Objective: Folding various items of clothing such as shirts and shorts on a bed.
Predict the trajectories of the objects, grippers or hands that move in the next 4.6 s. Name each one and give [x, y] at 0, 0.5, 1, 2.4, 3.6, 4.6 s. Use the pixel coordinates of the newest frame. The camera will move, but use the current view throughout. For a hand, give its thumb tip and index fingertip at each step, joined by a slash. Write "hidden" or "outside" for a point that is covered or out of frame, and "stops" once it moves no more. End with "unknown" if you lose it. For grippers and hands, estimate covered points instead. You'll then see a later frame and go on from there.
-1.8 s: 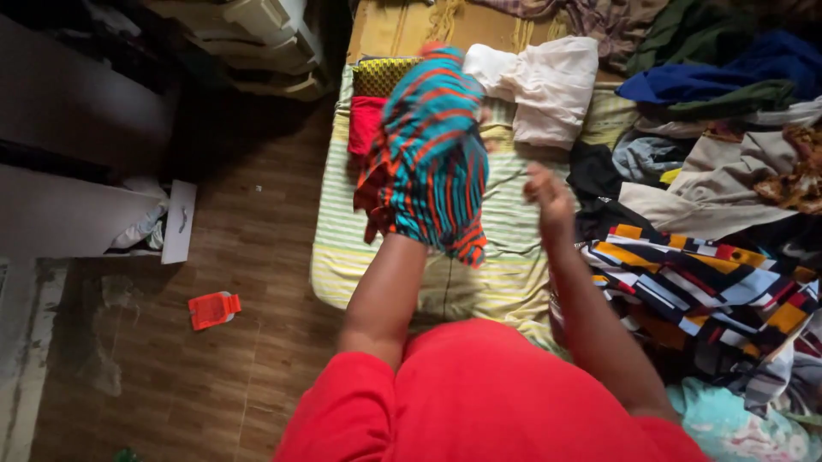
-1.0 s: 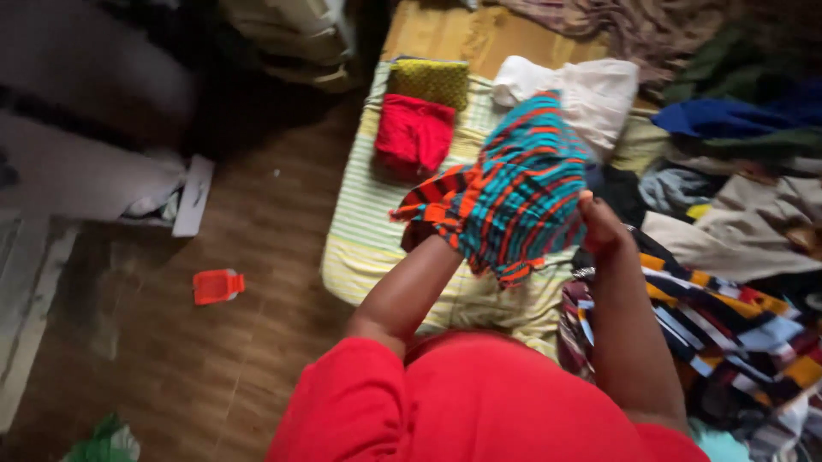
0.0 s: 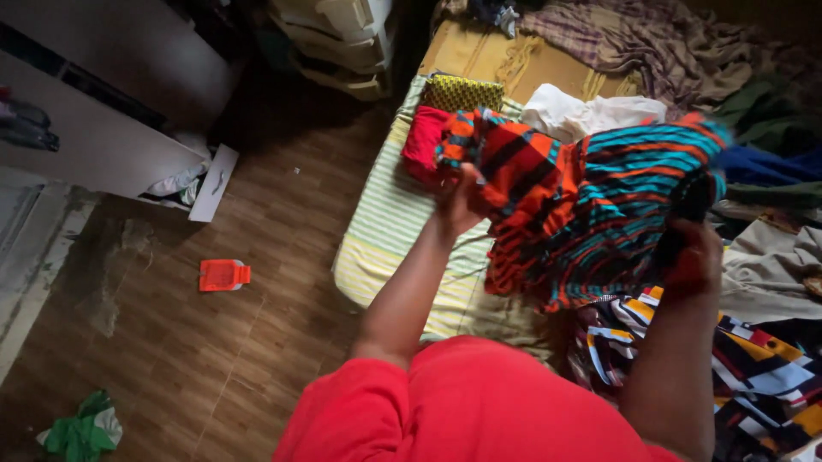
teal and orange striped garment: [584, 205] [553, 181] [506, 196] [526, 113] [572, 218] [563, 236]
left hand: [463, 176]/[498, 172] [543, 199]/[562, 186] [478, 202]/[503, 199] [476, 112]/[502, 96] [516, 196]/[511, 190] [515, 190]/[513, 193]
right hand: [679, 224]/[671, 211] [535, 213]/[539, 193] [480, 243]/[493, 199] [557, 264]/[542, 233] [577, 228]/[578, 210] [639, 218]/[620, 217]

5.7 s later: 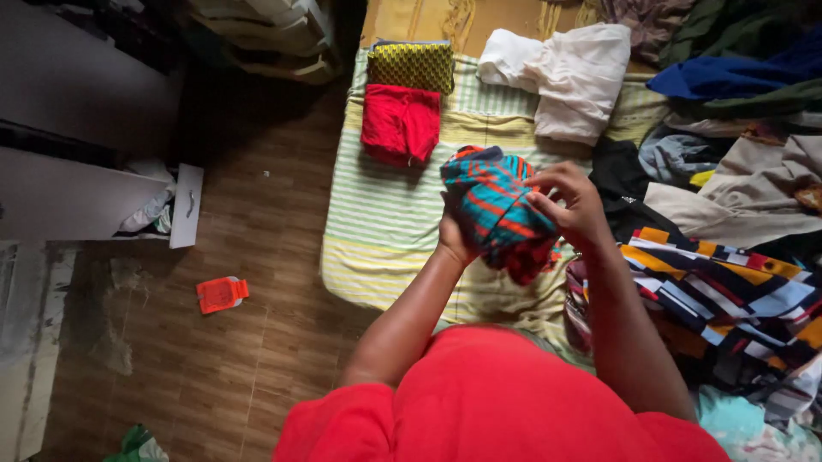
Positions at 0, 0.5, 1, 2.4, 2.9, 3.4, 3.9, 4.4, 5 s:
teal and orange striped garment: [501, 208] [497, 200] [490, 209] [510, 236] [509, 235] [476, 193] [482, 173] [485, 185] [492, 153]
left hand: [457, 192]/[490, 177] [460, 183]/[486, 170] [475, 180]/[497, 153] [498, 190]/[508, 183] [533, 224]/[528, 190] [480, 197]/[465, 173] [429, 191]/[443, 186] [429, 188]/[422, 183] [440, 162]/[441, 157]
right hand: [523, 197]/[531, 173] [506, 218]/[526, 165] [517, 200]/[501, 184] [507, 189]/[529, 150] [553, 159]/[566, 149] [529, 156]/[525, 161] [525, 191]/[515, 184] [535, 199]/[524, 191] [542, 171]/[518, 168]

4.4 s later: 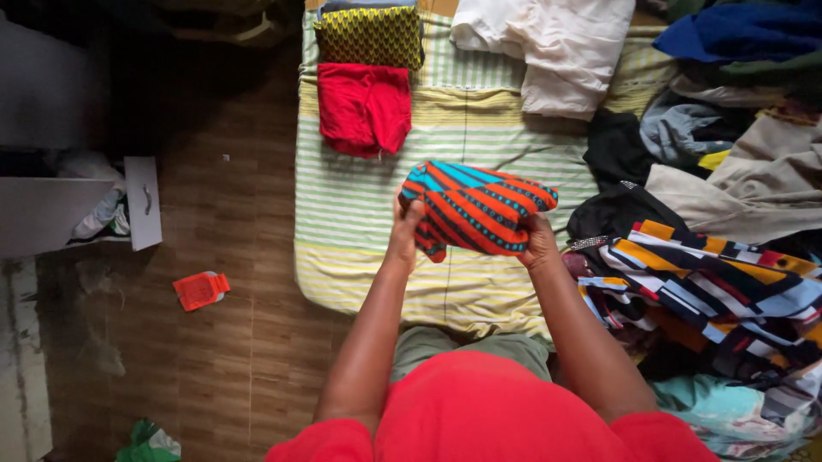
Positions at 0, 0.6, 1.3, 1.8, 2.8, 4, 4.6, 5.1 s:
teal and orange striped garment: [475, 208] [481, 174] [504, 47] [479, 56] [517, 74] stops
navy, orange and white geometric print garment: [706, 285] [706, 285] [706, 285] [706, 285] [706, 285] [654, 242] [685, 204] [544, 206]
left hand: [411, 204]/[403, 192] [421, 166]/[422, 159] [455, 62]/[444, 35] [495, 74]/[479, 31] [509, 201]/[513, 190] [610, 189]/[619, 188] [590, 212]/[600, 197] [441, 214]/[449, 202]
right hand: [531, 205]/[519, 194] [539, 174]/[512, 169] [561, 53]/[598, 26] [510, 72]/[527, 36] [570, 201]/[581, 186] [696, 293]/[724, 267] [751, 285]/[807, 279] [632, 279]/[656, 263]

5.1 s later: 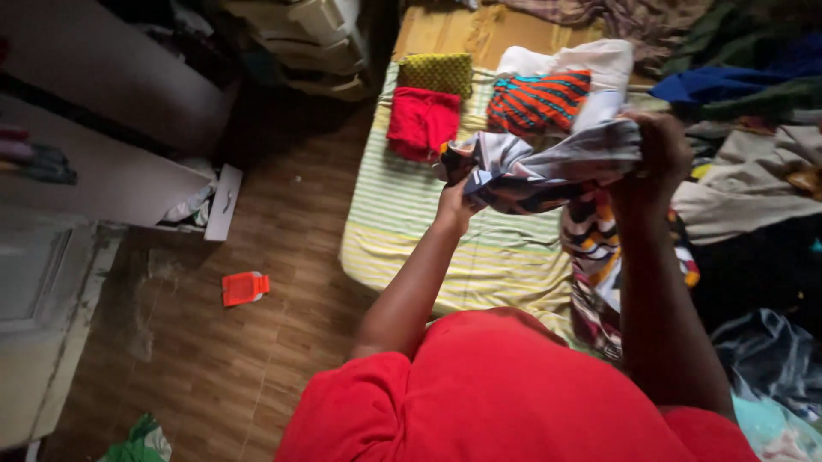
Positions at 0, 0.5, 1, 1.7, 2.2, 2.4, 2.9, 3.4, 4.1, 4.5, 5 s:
navy, orange and white geometric print garment: [559, 173] [529, 195] [510, 203] [505, 219] [491, 218] [501, 209] [521, 199] [512, 217] [525, 217] [546, 193] [517, 201]
left hand: [474, 171]/[481, 168] [481, 212]/[486, 170] [422, 173]/[431, 178] [440, 210]/[443, 203] [406, 178]/[401, 170] [405, 175]/[400, 165] [429, 168]/[424, 163] [483, 195]/[476, 180] [462, 176]/[461, 168] [441, 161]/[436, 158] [411, 152]/[405, 152]
right hand: [613, 135]/[631, 128] [518, 112]/[535, 99] [525, 173]/[535, 138] [488, 235]/[481, 223] [565, 222]/[563, 211] [585, 197]/[578, 184] [612, 173]/[614, 159] [528, 217]/[520, 198] [617, 220]/[623, 212] [683, 171]/[696, 166] [654, 202]/[667, 172]

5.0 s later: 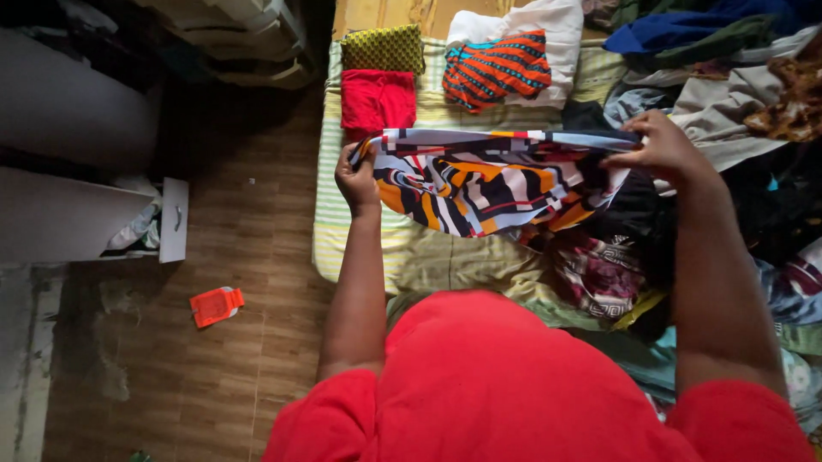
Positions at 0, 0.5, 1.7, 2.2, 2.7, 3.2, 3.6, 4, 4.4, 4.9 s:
navy, orange and white geometric print garment: [488, 180] [511, 168] [537, 192] [523, 172] [465, 170] [483, 197] [478, 193] [436, 185] [330, 158] [442, 187]
left hand: [374, 145]/[368, 146] [369, 142]/[362, 140] [411, 195]/[414, 197] [455, 160]/[470, 163] [394, 138]/[411, 126] [446, 162]/[463, 157] [435, 202]/[438, 180] [364, 158]/[363, 148] [259, 175]/[256, 170] [387, 177]/[389, 162]
right hand: [621, 162]/[630, 130] [699, 90]/[699, 88] [667, 186]/[650, 186] [469, 185]/[468, 179] [463, 248]/[461, 228] [481, 195]/[463, 123] [521, 176]/[517, 162] [469, 171]/[466, 158] [384, 144]/[364, 130] [471, 156]/[464, 154]

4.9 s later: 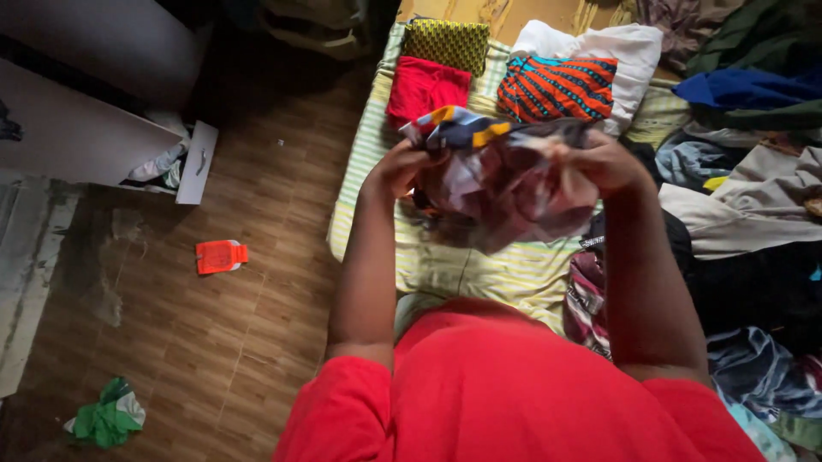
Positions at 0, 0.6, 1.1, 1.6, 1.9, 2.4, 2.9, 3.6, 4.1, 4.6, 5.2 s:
navy, orange and white geometric print garment: [503, 173] [511, 189] [515, 190] [506, 197] [499, 195] [504, 211] [403, 174] [477, 205] [490, 194] [503, 199] [501, 200]
left hand: [448, 149]/[451, 134] [498, 161]/[503, 146] [514, 180]/[526, 161] [502, 180]/[498, 158] [532, 226]/[546, 213] [429, 215]/[478, 203] [393, 195]/[397, 185] [441, 233]/[448, 233] [402, 202]/[402, 198] [392, 194]/[385, 190] [448, 236]/[453, 232]
right hand: [547, 148]/[539, 144] [555, 135]/[528, 158] [550, 149]/[556, 141] [531, 170]/[528, 161] [537, 184]/[536, 184] [489, 207]/[485, 193] [553, 202]/[551, 189] [627, 242]/[627, 228] [631, 244]/[633, 231] [638, 239]/[643, 227] [646, 239]/[651, 226]

